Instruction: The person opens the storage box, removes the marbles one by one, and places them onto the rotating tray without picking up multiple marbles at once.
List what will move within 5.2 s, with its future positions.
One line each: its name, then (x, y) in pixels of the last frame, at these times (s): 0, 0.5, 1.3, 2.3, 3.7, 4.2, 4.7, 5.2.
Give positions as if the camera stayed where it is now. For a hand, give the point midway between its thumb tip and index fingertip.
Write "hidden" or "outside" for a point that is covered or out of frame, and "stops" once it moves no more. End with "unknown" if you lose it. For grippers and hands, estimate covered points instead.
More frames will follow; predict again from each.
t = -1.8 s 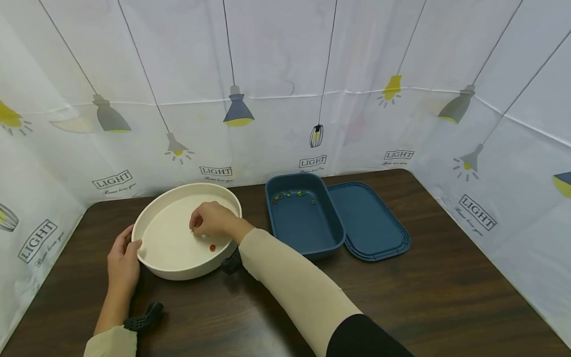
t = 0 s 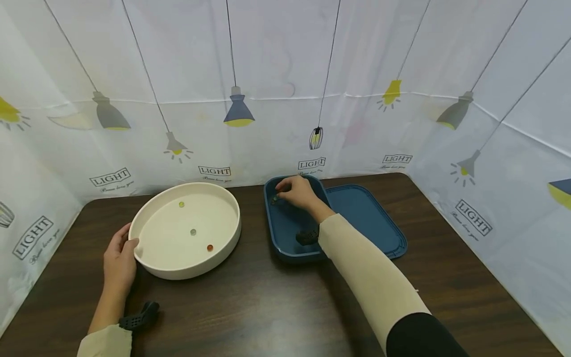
orange-brown glass marble: hidden hidden (263, 181) (194, 224) (191, 238) stops
right hand: (283, 192) (285, 197) (271, 183) (208, 221) (271, 183) (278, 196) (280, 200) (279, 192)

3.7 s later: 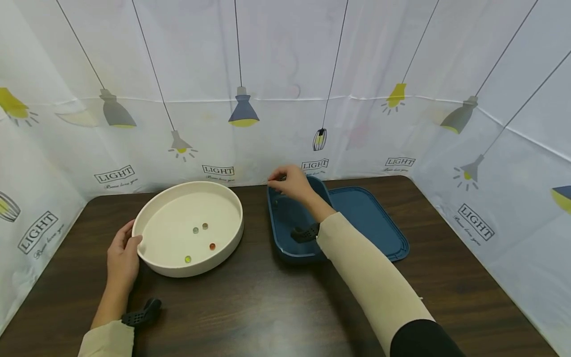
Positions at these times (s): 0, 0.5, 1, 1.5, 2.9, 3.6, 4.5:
green glass marble: hidden hidden (276, 200) (275, 193) (203, 221) (201, 227) (201, 246)
right hand: (275, 183) (281, 197) (283, 201) (282, 193) (212, 219) (212, 226) (270, 176)

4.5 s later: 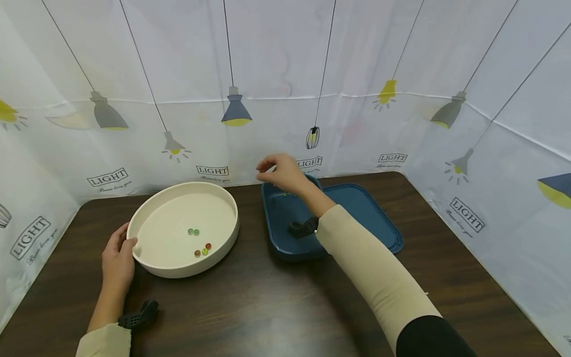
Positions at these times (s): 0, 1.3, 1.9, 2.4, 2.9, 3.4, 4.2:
gray-brown glass marble: hidden (271, 197) (232, 185) (197, 224) (196, 237) (197, 239) (200, 244)
right hand: (263, 175) (276, 196) (239, 188) (205, 222) (202, 237) (207, 237) (248, 196)

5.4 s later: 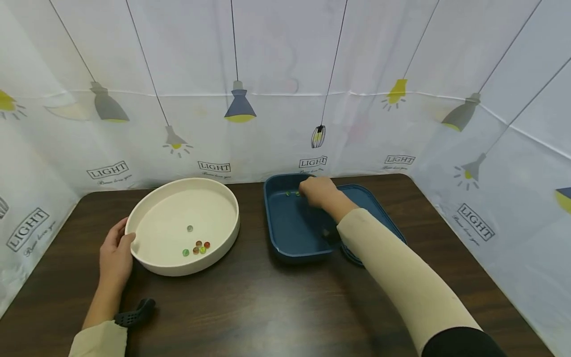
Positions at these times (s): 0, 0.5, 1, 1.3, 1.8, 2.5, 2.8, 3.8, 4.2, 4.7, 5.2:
pale green glass marble: hidden hidden (265, 190) (228, 201) (196, 214) (197, 234) stops
right hand: (312, 198) (307, 199) (271, 192) (239, 201) (207, 213) (205, 233) (206, 234) (254, 185) (288, 183) (294, 189) (293, 192)

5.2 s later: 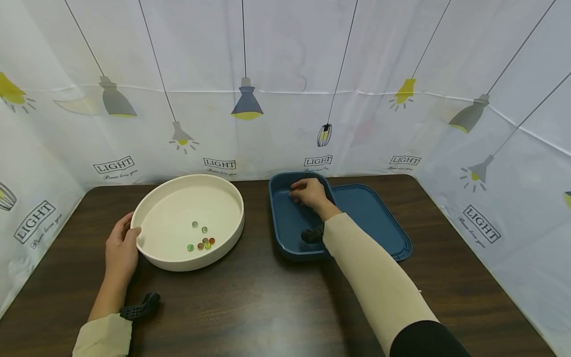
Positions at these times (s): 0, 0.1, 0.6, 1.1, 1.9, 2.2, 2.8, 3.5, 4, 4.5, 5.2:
clear greenish glass marble: hidden hidden (292, 196) (276, 176) (207, 215) (208, 217) (208, 223) stops
yellow-green glass marble: (301, 191) (301, 191) (301, 191) (301, 191) (301, 191) (301, 191) (301, 191) (301, 191) (278, 197) (277, 195) (241, 189)
right hand: (298, 191) (297, 191) (297, 193) (282, 175) (218, 214) (218, 218) (239, 184) (291, 184) (284, 197) (283, 194) (248, 190)

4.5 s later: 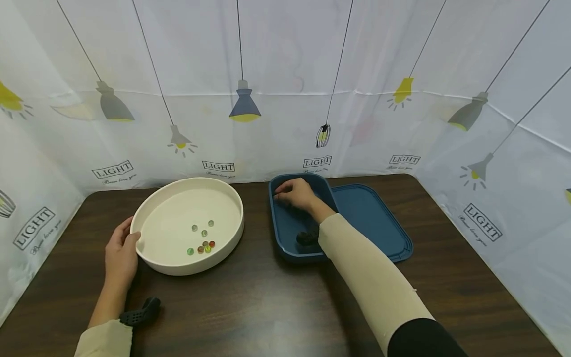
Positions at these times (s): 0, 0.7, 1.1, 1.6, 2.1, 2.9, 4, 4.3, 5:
yellow-green glass marble: (276, 197) (239, 192) (206, 208) (197, 219) (200, 223) stops
right hand: (283, 195) (247, 192) (215, 208) (206, 220) (207, 213) (291, 188) (326, 212) (328, 211) (321, 214)

